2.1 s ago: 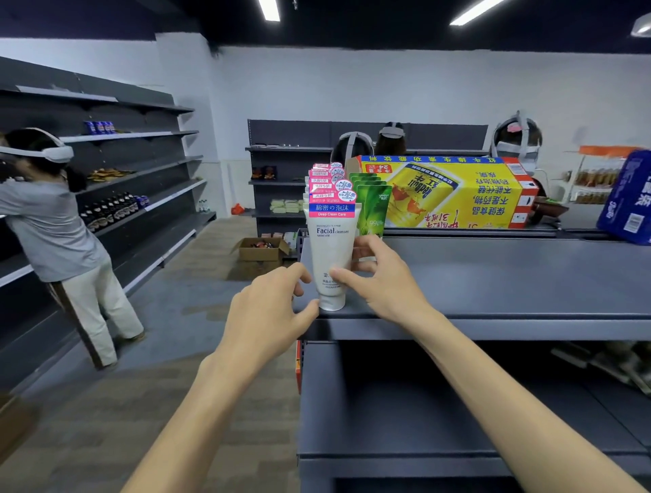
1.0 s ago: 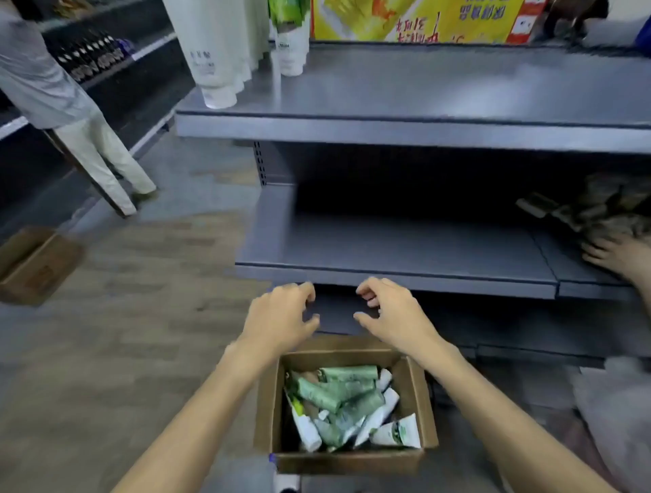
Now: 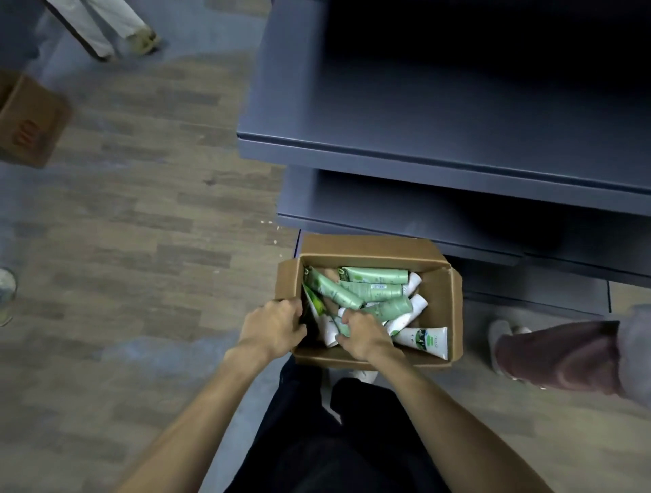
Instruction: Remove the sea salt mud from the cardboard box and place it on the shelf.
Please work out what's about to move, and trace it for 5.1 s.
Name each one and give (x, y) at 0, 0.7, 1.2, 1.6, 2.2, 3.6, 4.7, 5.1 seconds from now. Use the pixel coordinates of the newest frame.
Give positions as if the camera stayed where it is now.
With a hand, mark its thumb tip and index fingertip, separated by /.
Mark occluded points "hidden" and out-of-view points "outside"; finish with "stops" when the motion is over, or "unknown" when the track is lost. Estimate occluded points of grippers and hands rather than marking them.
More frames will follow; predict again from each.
pale green sea mud tube: (335, 290) (326, 282) (376, 260) (507, 55) hidden outside outside outside
left hand: (304, 324)/(298, 317) (327, 338)/(323, 327) (353, 294)/(351, 288) (516, 88)/(508, 53) unknown
right hand: (337, 334)/(342, 320) (337, 290)/(341, 282) (381, 291)/(389, 268) (524, 135)/(617, 48) unknown

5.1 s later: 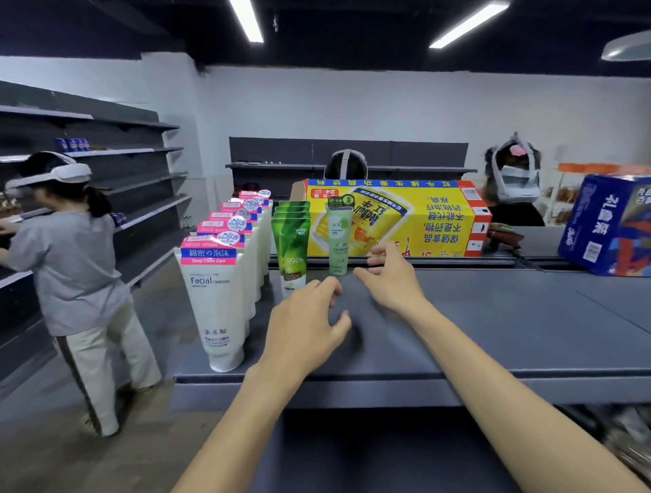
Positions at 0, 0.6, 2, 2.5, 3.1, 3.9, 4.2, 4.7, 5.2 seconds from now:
bright green aloe cleanser tube: hidden hidden outside outside outside (335, 367) (344, 324) (309, 296) (292, 274)
left hand: (348, 309)/(341, 293) (433, 409)/(422, 384) outside outside outside (356, 409)/(337, 368) (360, 361)/(352, 324) (330, 365)/(311, 319) (312, 371)/(305, 330)
right hand: (354, 268)/(370, 254) (458, 399)/(468, 373) outside outside outside (383, 429)/(378, 377) (363, 335)/(365, 304) (314, 295)/(319, 279) (288, 267)/(296, 255)

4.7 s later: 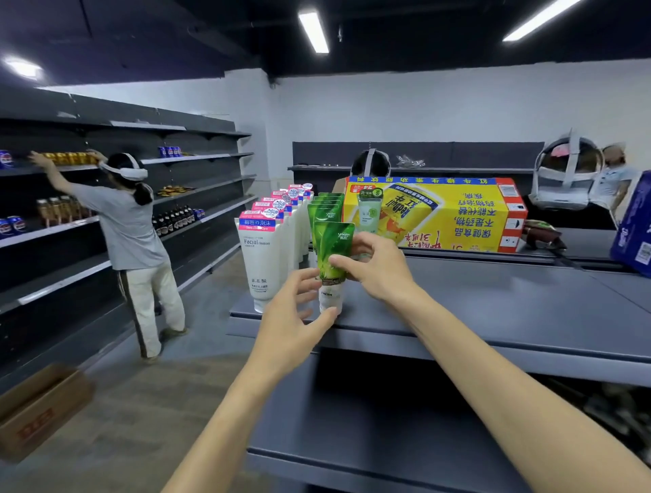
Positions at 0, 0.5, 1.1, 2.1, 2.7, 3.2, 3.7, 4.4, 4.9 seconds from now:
bright green aloe cleanser tube: (332, 264) (322, 250) stops
left hand: (335, 308)/(324, 273) (323, 313)/(319, 281) (330, 309)/(324, 277) (347, 342)/(344, 313) outside outside outside outside outside
right hand: (331, 259)/(337, 249) (317, 242)/(325, 233) (320, 240)/(327, 233) (332, 256)/(346, 248) outside/(425, 483) outside outside outside outside

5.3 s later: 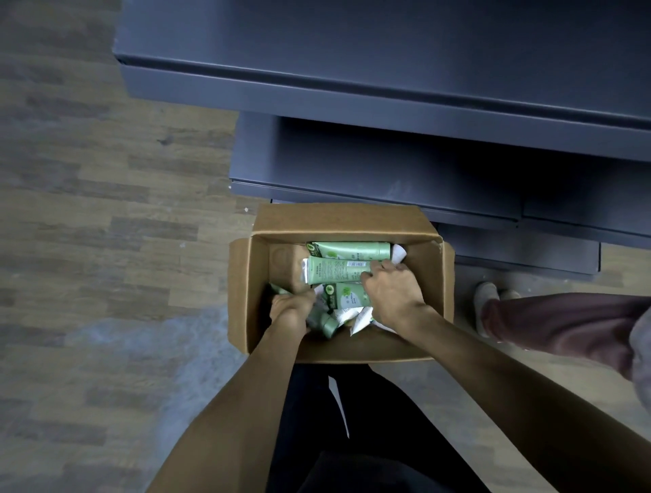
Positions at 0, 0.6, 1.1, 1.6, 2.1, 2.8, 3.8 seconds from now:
pale green sea mud tube: (349, 296) (359, 294) (398, 194) hidden hidden hidden hidden
pale green sea mud tube: (313, 314) (303, 293) (316, 321) stops
left hand: (317, 291)/(298, 303) (321, 299)/(306, 303) (362, 247)/(364, 228) unknown
right hand: (383, 294)/(372, 274) (398, 295)/(383, 281) (396, 259)/(426, 218) unknown

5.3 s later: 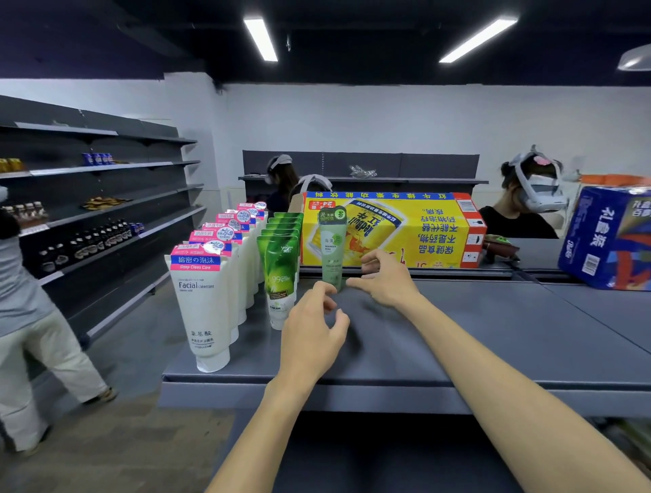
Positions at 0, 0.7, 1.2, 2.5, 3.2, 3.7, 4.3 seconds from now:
pale green sea mud tube: hidden hidden outside outside outside (381, 355) (341, 278)
left hand: (338, 311)/(337, 296) (356, 407)/(352, 382) outside outside outside (351, 385)/(346, 366) (335, 326)/(332, 310)
right hand: (345, 281)/(361, 263) (398, 427)/(408, 391) outside outside outside (376, 405)/(389, 368) (335, 306)/(349, 288)

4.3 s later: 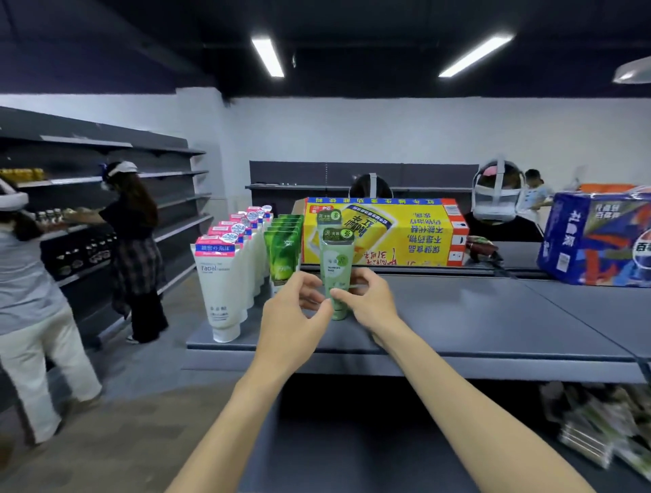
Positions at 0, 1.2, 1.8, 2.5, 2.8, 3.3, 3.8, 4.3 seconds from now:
pale green sea mud tube: (337, 270) (331, 254) (326, 255) (326, 255) (326, 255) hidden hidden hidden
left hand: (327, 302)/(325, 288) (323, 296)/(321, 283) (332, 290)/(329, 276) (334, 349)/(332, 332) outside/(343, 485) outside outside outside
right hand: (331, 293)/(342, 278) (324, 270)/(337, 261) (333, 269)/(352, 255) (363, 362)/(368, 336) outside outside outside outside

